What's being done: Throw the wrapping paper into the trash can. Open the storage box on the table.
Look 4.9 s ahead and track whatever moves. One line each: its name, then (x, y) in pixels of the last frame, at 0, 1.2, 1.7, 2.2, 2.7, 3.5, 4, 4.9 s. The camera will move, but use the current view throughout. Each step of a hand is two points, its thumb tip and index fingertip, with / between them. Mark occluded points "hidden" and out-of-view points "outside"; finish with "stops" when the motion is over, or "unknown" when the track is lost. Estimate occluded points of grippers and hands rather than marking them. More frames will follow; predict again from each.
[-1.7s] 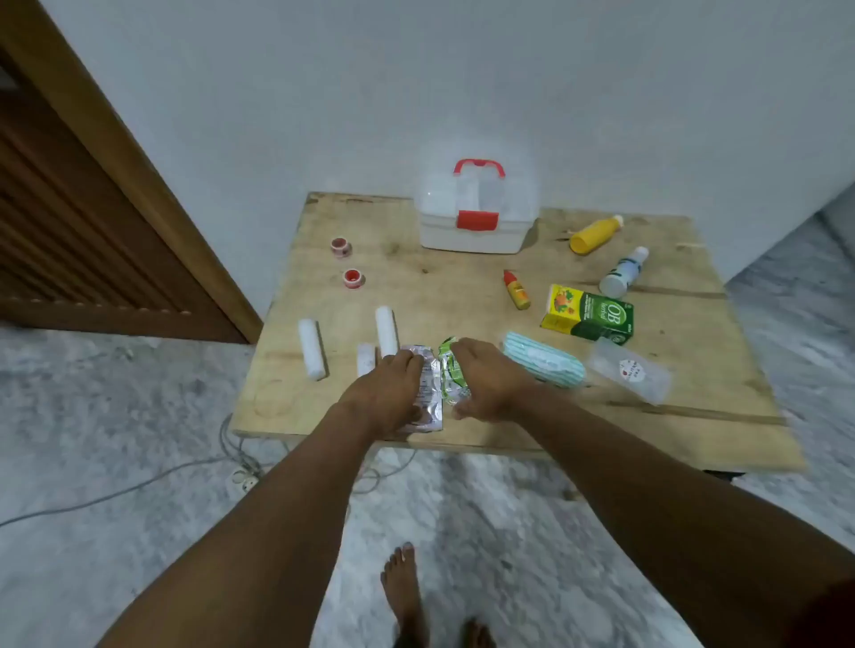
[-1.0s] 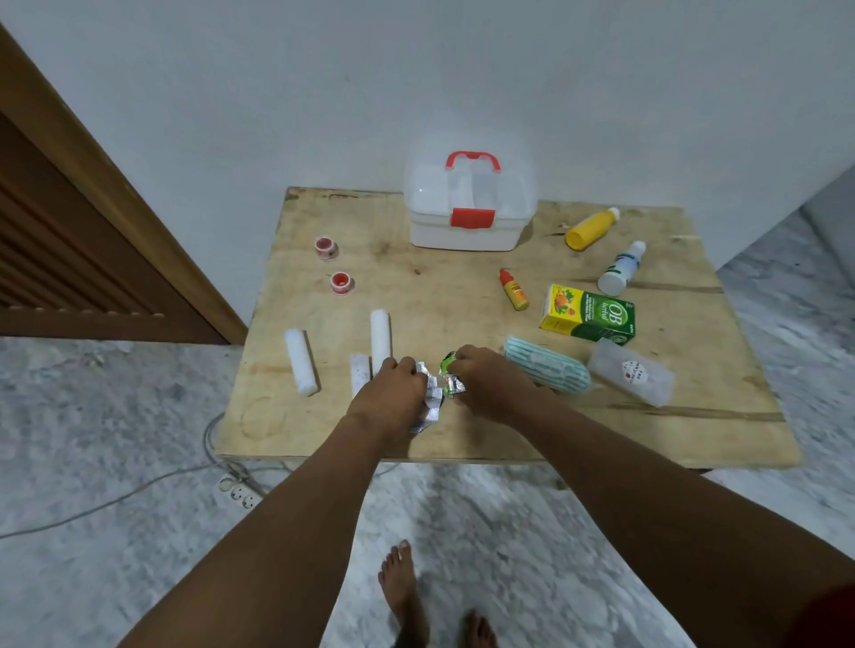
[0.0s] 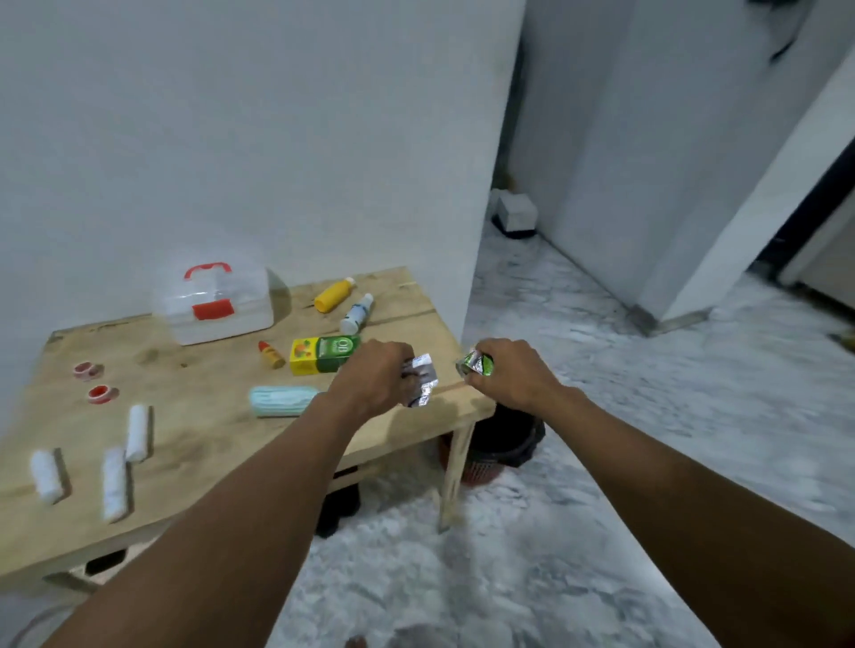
silver foil wrapper: (422, 378) (513, 348) (488, 409) (477, 421) hidden hidden hidden hidden
green foil wrapper: (476, 363) (529, 367) (500, 424) (479, 442) (479, 445) (479, 445) hidden hidden
left hand: (412, 382)/(399, 378) (507, 344)/(500, 347) (481, 407)/(480, 408) (479, 428)/(468, 417) (513, 331)/(497, 326) (447, 356)/(409, 343) (289, 359)/(249, 351) (169, 295)/(140, 277)
right hand: (463, 371)/(476, 371) (536, 343)/(534, 341) (507, 403)/(507, 402) (497, 423)/(490, 415) (523, 332)/(516, 324) (472, 318)/(456, 300) (316, 327)/(310, 316) (212, 311)/(227, 315)

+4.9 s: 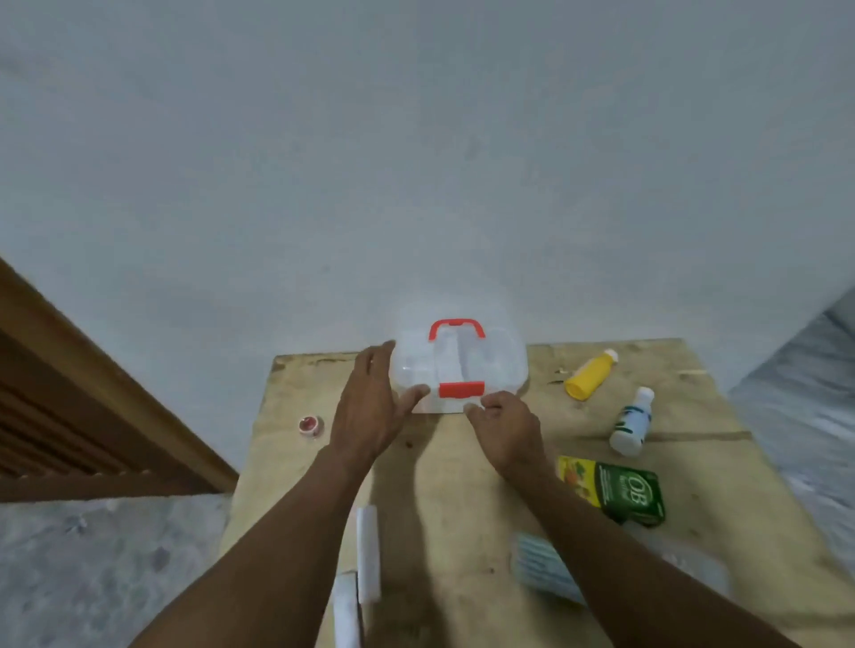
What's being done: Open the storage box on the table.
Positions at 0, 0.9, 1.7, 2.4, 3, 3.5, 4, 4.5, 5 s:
left hand: (426, 382)/(390, 343) (426, 361)/(393, 327) (428, 361)/(392, 328) (437, 368)/(394, 336) (448, 376)/(407, 334) (427, 404)/(405, 361) (424, 411)/(410, 367) (414, 434)/(402, 382) (415, 427)/(399, 381)
right hand: (467, 404)/(478, 405) (457, 384)/(457, 393) (461, 385)/(500, 378) (469, 368)/(503, 343) (473, 368)/(517, 335) (475, 369)/(496, 342) (478, 337)/(496, 323) (470, 266)/(502, 305) (493, 255)/(510, 263)

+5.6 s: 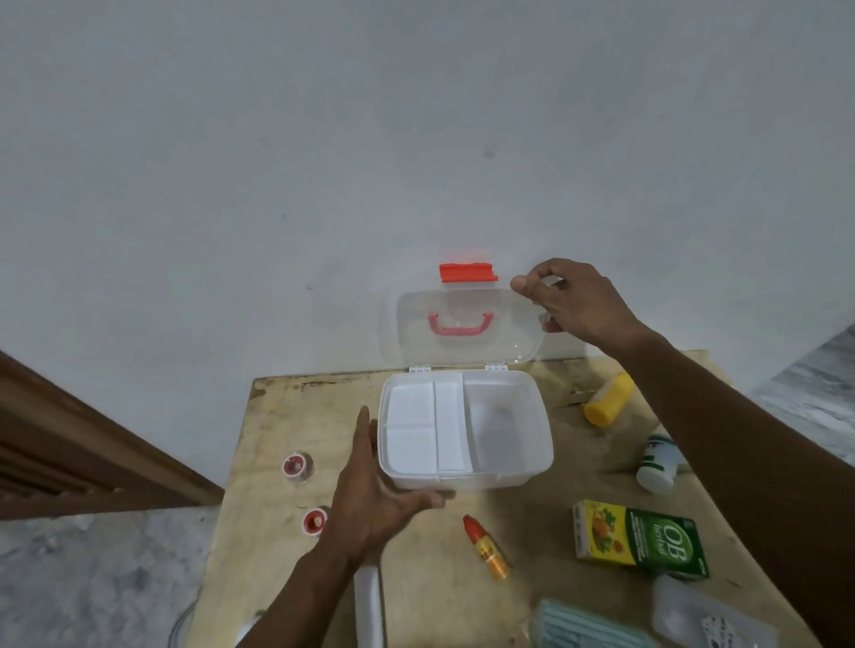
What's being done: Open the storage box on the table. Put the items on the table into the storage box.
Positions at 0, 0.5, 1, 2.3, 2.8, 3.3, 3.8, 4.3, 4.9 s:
green and yellow medicine carton: (640, 540) (640, 540) (640, 540) (601, 446) (506, 415) (476, 416) (468, 412) stops
left hand: (453, 498)/(402, 412) (451, 478)/(411, 397) (453, 479)/(402, 399) (452, 481)/(401, 404) (453, 480)/(403, 404) (459, 476)/(402, 399) (457, 473)/(401, 402) (460, 474)/(405, 400) (452, 481)/(397, 403)
right hand: (512, 276)/(527, 287) (513, 291)/(543, 271) (571, 385)/(609, 354) (626, 484)/(623, 418) (523, 424)/(531, 380) (489, 420)/(488, 390) (452, 434)/(468, 395) (464, 435)/(476, 401) (558, 481)/(567, 455)

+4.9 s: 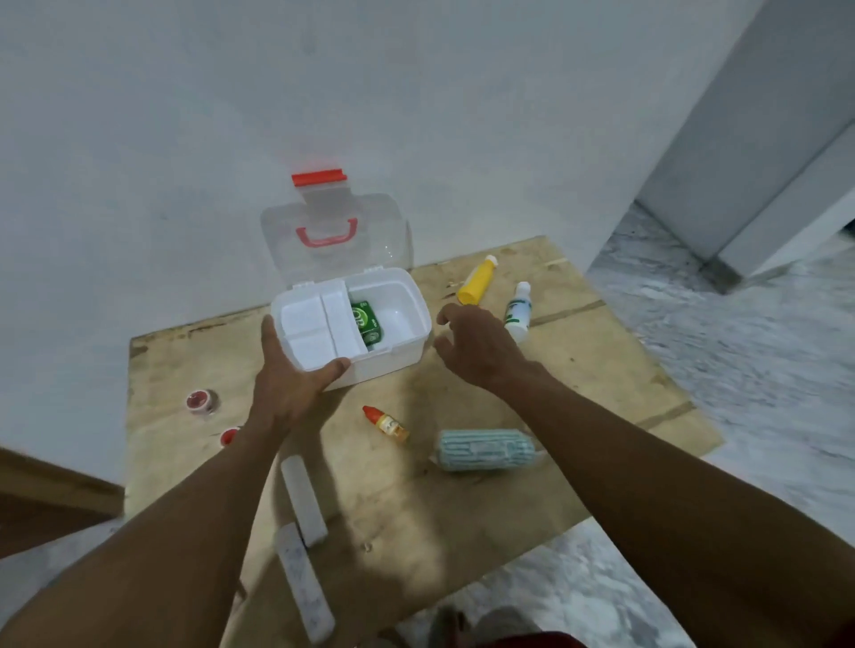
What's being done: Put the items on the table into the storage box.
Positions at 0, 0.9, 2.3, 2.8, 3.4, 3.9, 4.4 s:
pack of light blue face masks: (486, 449) (471, 453) (376, 337) stops
right hand: (436, 337)/(441, 319) (483, 460)/(481, 430) (386, 337)/(379, 321) (369, 348)/(374, 328) (379, 324)/(383, 314) (458, 348)/(464, 336) (555, 440)/(550, 399)

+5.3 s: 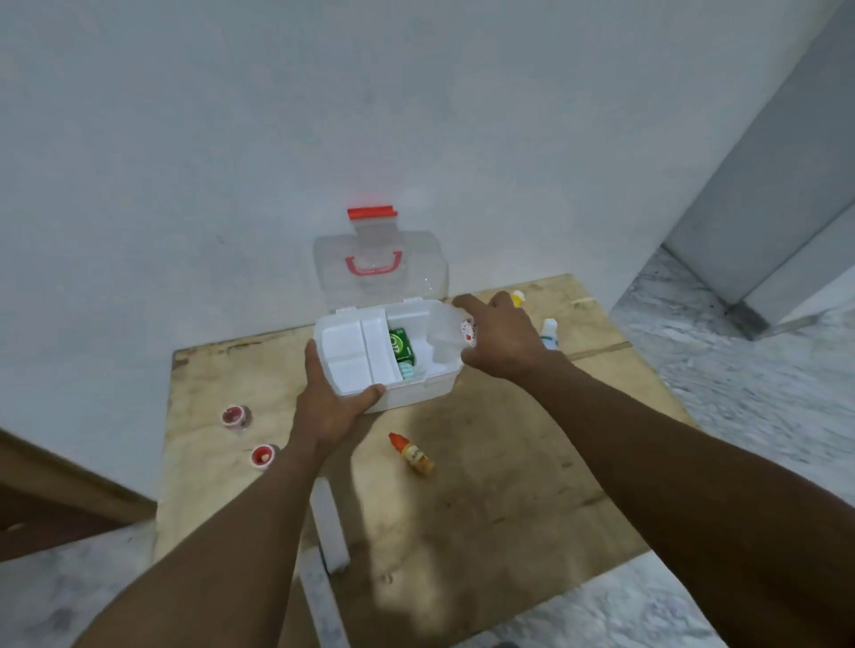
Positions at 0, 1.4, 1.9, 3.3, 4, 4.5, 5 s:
clear flat plastic case with round label: (453, 330) (403, 339) stops
yellow bottle with white cap: (516, 299) (516, 299) (516, 299) (490, 325) (496, 327) (499, 323) (493, 291)
right hand: (464, 354)/(452, 305) (394, 355)/(403, 325) (388, 355)/(401, 323) (502, 300)/(508, 299) (504, 298)/(518, 291) (492, 301)/(503, 285) (482, 290)/(496, 256)

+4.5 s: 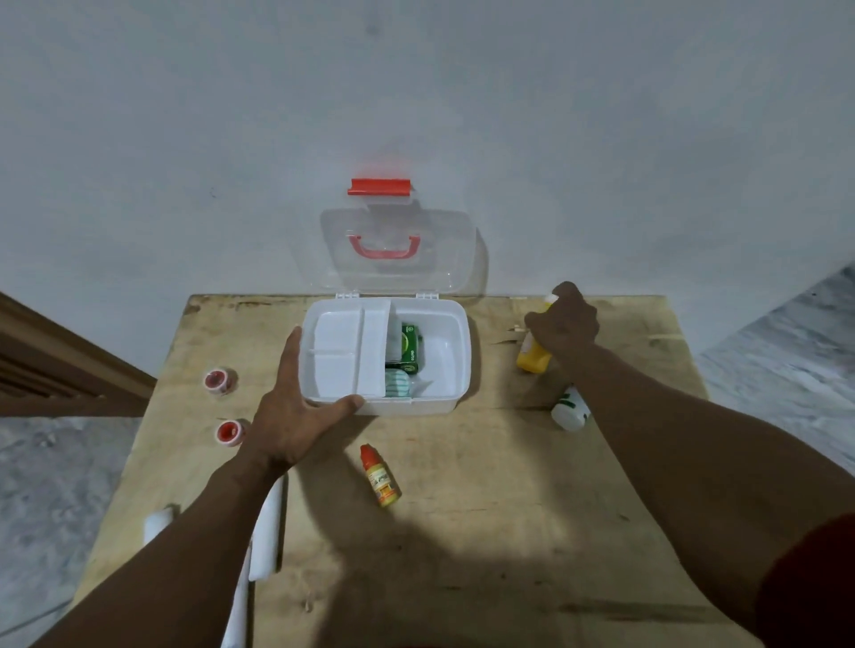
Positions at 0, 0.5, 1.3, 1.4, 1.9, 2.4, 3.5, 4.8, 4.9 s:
yellow bottle with white cap: (537, 345) (518, 318) (426, 326) (430, 327) (431, 333) (437, 333) stops
right hand: (533, 316)/(556, 298) (503, 314)/(534, 273) (415, 334)/(434, 297) (422, 336)/(437, 301) (423, 342)/(433, 306) (433, 334)/(452, 309) (463, 326)/(490, 305) (562, 375)/(594, 352) (560, 367)/(590, 340)

